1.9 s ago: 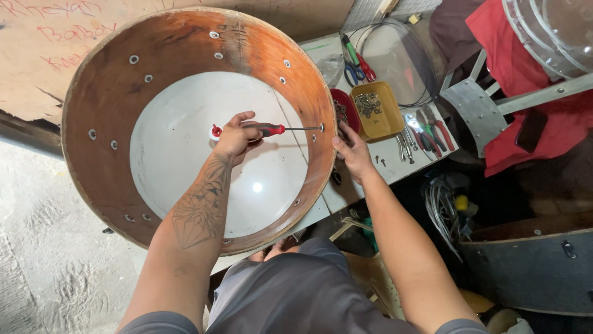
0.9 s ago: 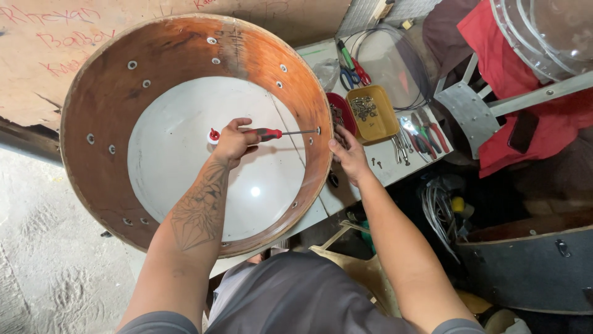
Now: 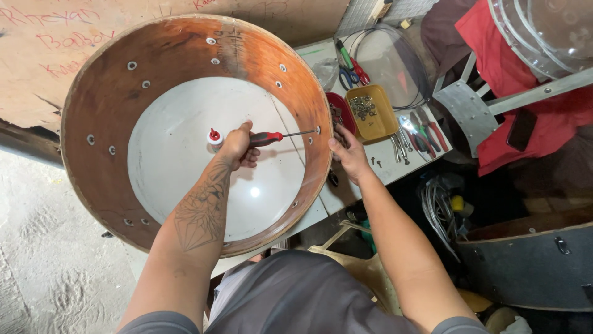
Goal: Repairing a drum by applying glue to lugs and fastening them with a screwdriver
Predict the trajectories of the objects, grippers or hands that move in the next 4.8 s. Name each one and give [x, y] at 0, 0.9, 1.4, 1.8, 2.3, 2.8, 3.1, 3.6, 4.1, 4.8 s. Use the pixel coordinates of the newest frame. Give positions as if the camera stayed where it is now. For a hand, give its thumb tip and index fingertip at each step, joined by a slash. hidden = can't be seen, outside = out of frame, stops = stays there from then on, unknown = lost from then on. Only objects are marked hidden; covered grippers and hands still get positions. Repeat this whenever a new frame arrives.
left hand: [249, 121]/[258, 140] [261, 125]/[258, 121] [259, 134]/[254, 122] [257, 128]/[257, 131] [255, 125]/[257, 134] [254, 125]/[260, 139] [261, 123]/[254, 117] [263, 127]/[255, 117] [264, 138]/[253, 119] [262, 129]/[248, 122]

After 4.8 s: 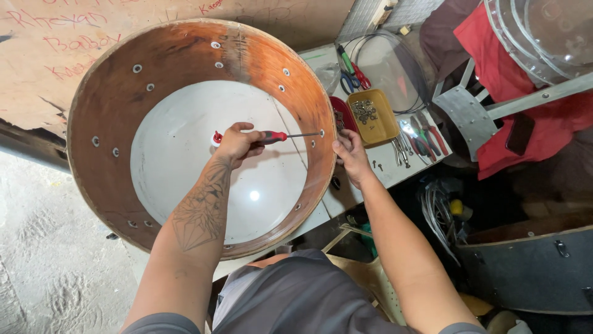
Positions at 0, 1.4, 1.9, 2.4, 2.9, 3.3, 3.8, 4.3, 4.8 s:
red and black screwdriver: [276, 136] [276, 137] [277, 136] [276, 138] [276, 138] [278, 139] [244, 125] [179, 149] [178, 159]
wooden drum shell: [202, 139] [202, 139] [202, 139] [202, 139] [202, 139] [202, 139] [206, 132] [226, 135] [220, 138]
left hand: [265, 134]/[251, 127] [267, 132]/[264, 137] [268, 134]/[262, 128] [260, 128]/[264, 143] [265, 131]/[261, 133] [273, 140]/[268, 136] [239, 121]/[233, 127] [161, 151]/[162, 154] [165, 165]/[162, 168]
right hand: [333, 140]/[342, 131] [332, 139]/[337, 130] [333, 139]/[338, 130] [334, 139]/[339, 130] [333, 139]/[338, 130] [333, 140]/[338, 131] [308, 191]/[334, 167] [337, 165]/[338, 136] [326, 145]/[336, 113]

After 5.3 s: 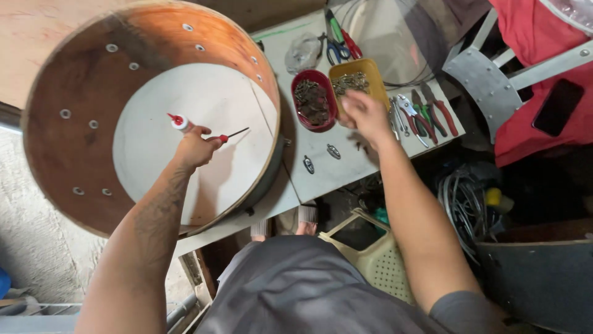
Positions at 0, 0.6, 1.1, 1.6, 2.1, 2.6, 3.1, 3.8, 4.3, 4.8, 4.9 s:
red and black screwdriver: [221, 139] [236, 131] [227, 136] stops
glue bottle with red nozzle: [183, 124] [183, 124] [183, 124] [183, 124] [183, 124] [185, 115] [205, 108] [215, 111] [215, 112] stops
chrome drum lug: [334, 151] [334, 151] [334, 150] [335, 150] [338, 147] [333, 131] [328, 132] [317, 133] [321, 131] [323, 141] [323, 143]
left hand: [218, 142]/[209, 134] [233, 147]/[226, 136] [199, 161]/[189, 157] [194, 143]/[156, 121] [196, 127]/[179, 119] [197, 120]/[182, 111] [217, 117]/[202, 96] [225, 122]/[213, 97] [225, 123]/[213, 99] [223, 126]/[210, 103] [222, 125]/[209, 102]
right hand: [344, 104]/[349, 91] [352, 174]/[353, 169] [334, 159]/[336, 153] [332, 154]/[339, 147] [337, 151]/[340, 145] [332, 139]/[331, 126] [327, 143]/[327, 124] [314, 145]/[316, 125] [317, 142]/[317, 129] [318, 158]/[330, 155] [304, 160]/[316, 156]

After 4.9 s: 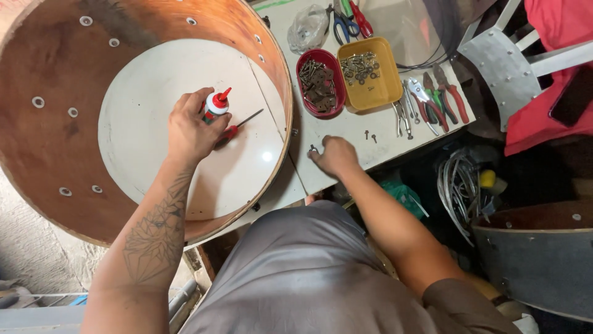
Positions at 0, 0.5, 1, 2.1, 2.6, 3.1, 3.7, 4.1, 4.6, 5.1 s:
glue bottle with red nozzle: [215, 106] [234, 104] [249, 118] [253, 125] [243, 117] [189, 101] [191, 124] stops
chrome drum lug: [314, 151] [335, 109] [314, 119] [308, 125] [314, 123] [332, 147] [335, 142] [327, 147] [331, 150] [331, 150]
cream plastic stool: [382, 250] [382, 250] [382, 250] [382, 250] [382, 250] [382, 250] [382, 250] [382, 250] [418, 263] [419, 271]
left hand: [227, 118]/[212, 92] [245, 118]/[232, 87] [245, 128]/[256, 104] [253, 122]/[261, 112] [250, 129]/[244, 102] [208, 110]/[187, 94] [205, 131]/[184, 116] [194, 158]/[179, 150] [180, 168]/[161, 172] [159, 158]/[132, 170]
right hand: [313, 154]/[326, 148] [337, 119]/[337, 101] [313, 134]/[318, 113] [306, 140]/[311, 119] [314, 137]/[319, 117] [331, 154]/[335, 144] [334, 145]/[337, 141] [330, 155]/[335, 149] [344, 189]/[354, 183] [370, 241]/[376, 238]

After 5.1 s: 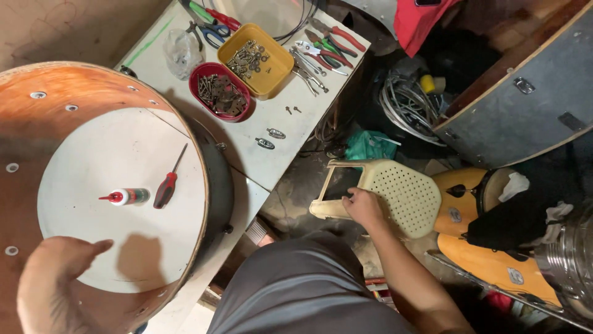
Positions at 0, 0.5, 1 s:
cream plastic stool: [389, 197] [437, 210] [484, 202]
left hand: [110, 242]/[92, 268] [281, 184]/[265, 177] [347, 196]/[337, 182]
right hand: [344, 198]/[349, 192] [390, 224]/[391, 216] [418, 267]/[421, 265]

